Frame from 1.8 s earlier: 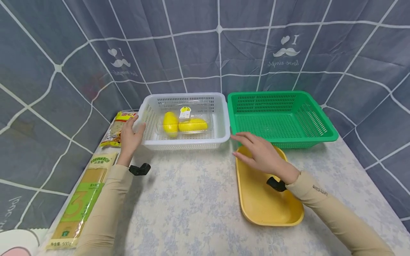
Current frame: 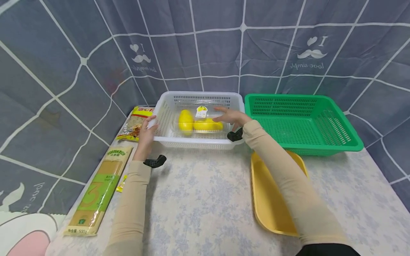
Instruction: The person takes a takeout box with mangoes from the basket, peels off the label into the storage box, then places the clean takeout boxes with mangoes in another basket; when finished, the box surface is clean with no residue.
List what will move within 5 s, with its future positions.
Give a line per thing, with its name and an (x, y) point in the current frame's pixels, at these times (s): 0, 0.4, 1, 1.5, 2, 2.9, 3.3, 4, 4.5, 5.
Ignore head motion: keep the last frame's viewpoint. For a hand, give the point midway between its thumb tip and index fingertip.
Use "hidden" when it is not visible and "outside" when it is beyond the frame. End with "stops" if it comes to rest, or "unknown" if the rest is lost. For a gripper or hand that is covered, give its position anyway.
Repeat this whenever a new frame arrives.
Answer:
clear plastic takeout box with mangoes: (200, 120) (201, 121) (201, 119) (214, 106) (236, 108) (215, 177) (207, 177) (201, 177) stops
white and yellow mango label: (201, 112) (201, 112) (200, 109) (214, 99) (243, 103) (217, 170) (207, 172) (203, 171) stops
left hand: (153, 120) (153, 120) (153, 119) (153, 119) (154, 119) (153, 118) (153, 119) (154, 117) (138, 118) (178, 165)
right hand: (211, 113) (212, 114) (211, 110) (229, 105) (263, 117) (242, 178) (228, 178) (221, 176) (221, 175) (229, 169)

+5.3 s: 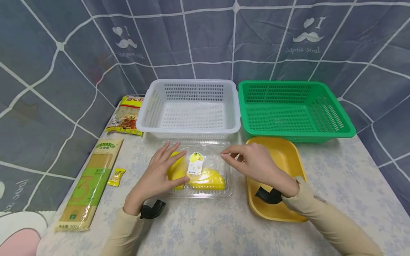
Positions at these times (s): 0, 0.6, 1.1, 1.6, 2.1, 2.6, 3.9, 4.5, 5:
white and yellow mango label: (195, 164) (195, 164) (195, 165) (195, 166) (196, 169) (243, 149) (267, 171) stops
right hand: (220, 157) (197, 155) (194, 160) (198, 159) (198, 163) (246, 148) (268, 164) (276, 153) (338, 111)

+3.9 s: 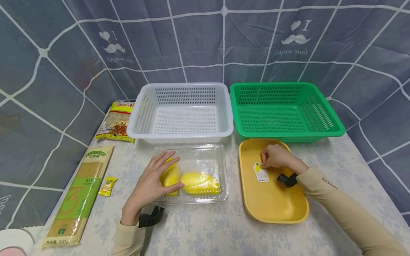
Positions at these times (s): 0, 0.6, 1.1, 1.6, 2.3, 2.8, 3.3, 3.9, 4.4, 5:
clear plastic takeout box with mangoes: (190, 175) (190, 175) (190, 175) (190, 175) (190, 175) (190, 175) (190, 175) (188, 175) (190, 177) (217, 138)
right hand: (262, 166) (270, 154) (328, 111) (339, 110) (331, 109) stops

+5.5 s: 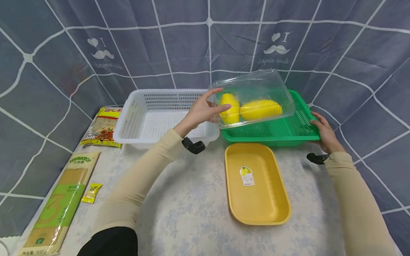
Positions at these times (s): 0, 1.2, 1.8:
clear plastic takeout box with mangoes: (252, 100) (261, 119) (261, 118)
left hand: (224, 98) (241, 109) (247, 110)

